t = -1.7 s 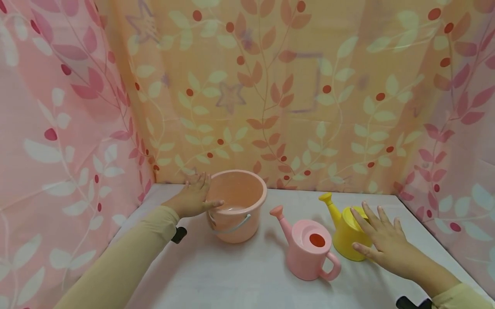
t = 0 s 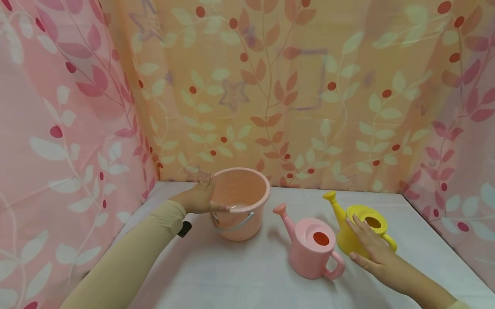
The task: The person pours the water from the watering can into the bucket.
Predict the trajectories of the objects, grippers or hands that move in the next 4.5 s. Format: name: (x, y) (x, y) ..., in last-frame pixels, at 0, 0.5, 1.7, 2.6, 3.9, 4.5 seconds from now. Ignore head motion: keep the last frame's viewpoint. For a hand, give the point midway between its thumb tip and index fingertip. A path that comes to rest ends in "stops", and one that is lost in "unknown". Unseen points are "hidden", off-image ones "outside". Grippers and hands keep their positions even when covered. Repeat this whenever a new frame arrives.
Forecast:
pink watering can: (312, 248) (312, 248) (312, 248) (314, 247) (332, 237) (335, 227)
right hand: (348, 237) (345, 240) (332, 266) (334, 257) (357, 240) (362, 229)

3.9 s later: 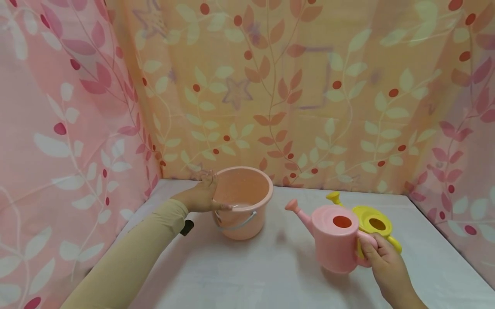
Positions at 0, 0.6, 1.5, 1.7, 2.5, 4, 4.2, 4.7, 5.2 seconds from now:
pink watering can: (336, 239) (339, 228) (331, 209) (327, 205) (317, 195) (302, 183) (302, 182) stops
right hand: (361, 242) (367, 231) (357, 206) (352, 201) (341, 189) (319, 171) (317, 169) (314, 169) (310, 170)

